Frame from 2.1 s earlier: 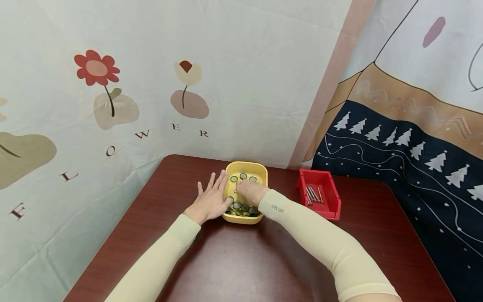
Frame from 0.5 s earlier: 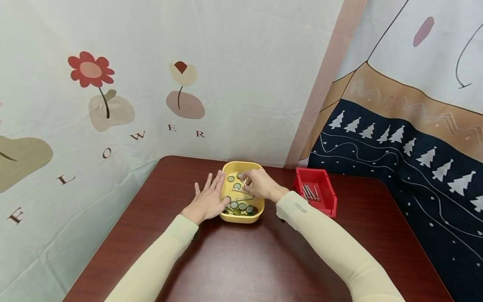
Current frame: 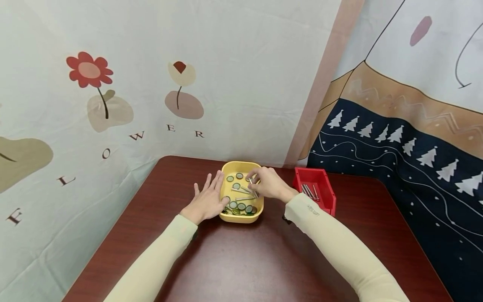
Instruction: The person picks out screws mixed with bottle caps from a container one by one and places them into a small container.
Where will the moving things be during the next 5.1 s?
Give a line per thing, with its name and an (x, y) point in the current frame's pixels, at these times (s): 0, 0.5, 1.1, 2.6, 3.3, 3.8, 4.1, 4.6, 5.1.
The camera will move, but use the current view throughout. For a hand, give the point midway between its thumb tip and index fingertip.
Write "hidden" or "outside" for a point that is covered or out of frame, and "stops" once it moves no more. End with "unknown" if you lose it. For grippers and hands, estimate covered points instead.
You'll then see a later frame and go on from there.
long silver screw: (254, 186) (264, 187) (281, 185) (311, 188) hidden hidden hidden hidden hidden
right hand: (241, 185) (251, 183) (269, 180) (302, 179) (301, 178) (288, 172) (272, 174) (245, 182) (238, 195)

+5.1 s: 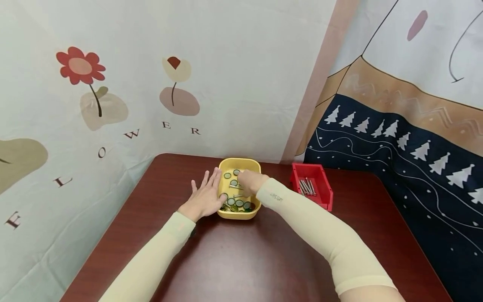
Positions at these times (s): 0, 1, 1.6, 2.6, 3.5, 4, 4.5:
long silver screw: hidden hidden (236, 184) (244, 188) (265, 188) (283, 188) (297, 185)
right hand: (236, 192) (228, 197) (227, 192) (229, 187) (250, 184) (269, 184) (284, 179)

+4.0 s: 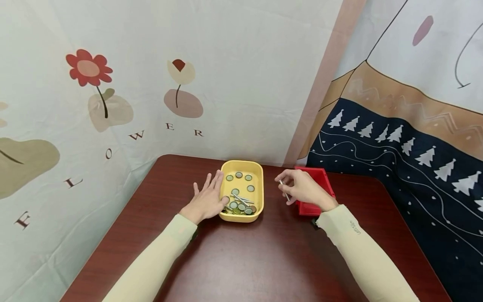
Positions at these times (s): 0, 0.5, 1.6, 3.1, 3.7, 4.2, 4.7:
long silver screw: (285, 190) (299, 188) (308, 189) hidden hidden hidden hidden
right hand: (271, 186) (286, 182) (299, 183) (284, 171) (247, 183) (233, 194) (230, 198)

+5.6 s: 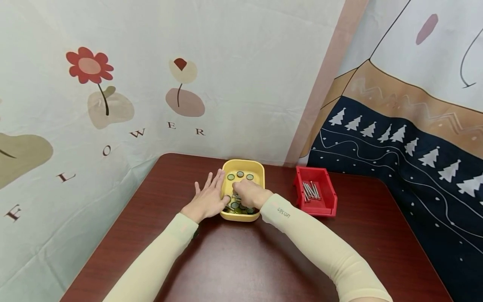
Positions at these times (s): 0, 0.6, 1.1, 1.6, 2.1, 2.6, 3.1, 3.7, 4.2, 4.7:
long silver screw: hidden (238, 193) (242, 188) (245, 185) (250, 184) (257, 182) (263, 186) (271, 185) (278, 185) (287, 183)
right hand: (231, 197) (232, 195) (233, 191) (235, 189) (239, 188) (245, 186) (251, 185) (261, 182) (267, 181) (276, 179)

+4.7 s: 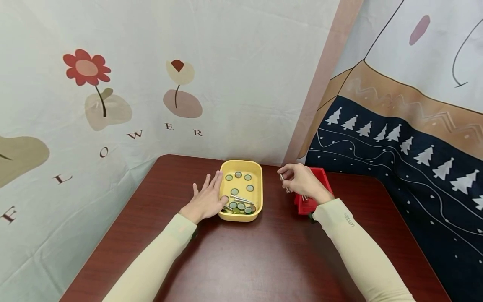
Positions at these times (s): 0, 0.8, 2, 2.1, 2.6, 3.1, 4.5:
long silver screw: (285, 183) (304, 181) hidden hidden hidden hidden hidden
long silver screw: (242, 200) (242, 200) (242, 200) (242, 200) (242, 200) hidden (241, 186)
right hand: (274, 179) (293, 174) (292, 174) (288, 173) (254, 182) (229, 201) (234, 189)

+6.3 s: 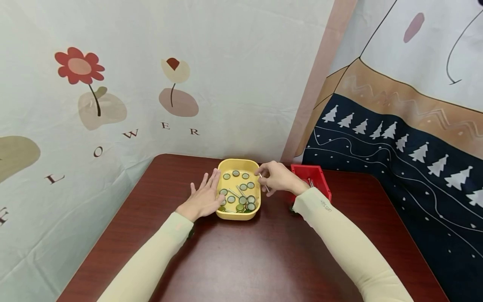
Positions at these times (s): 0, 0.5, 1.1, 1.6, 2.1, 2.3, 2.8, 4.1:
long silver screw: (265, 184) (279, 181) (296, 180) (306, 181) hidden hidden hidden hidden
right hand: (250, 179) (265, 177) (281, 175) (293, 174) (300, 175) (299, 175) (289, 167) (236, 184)

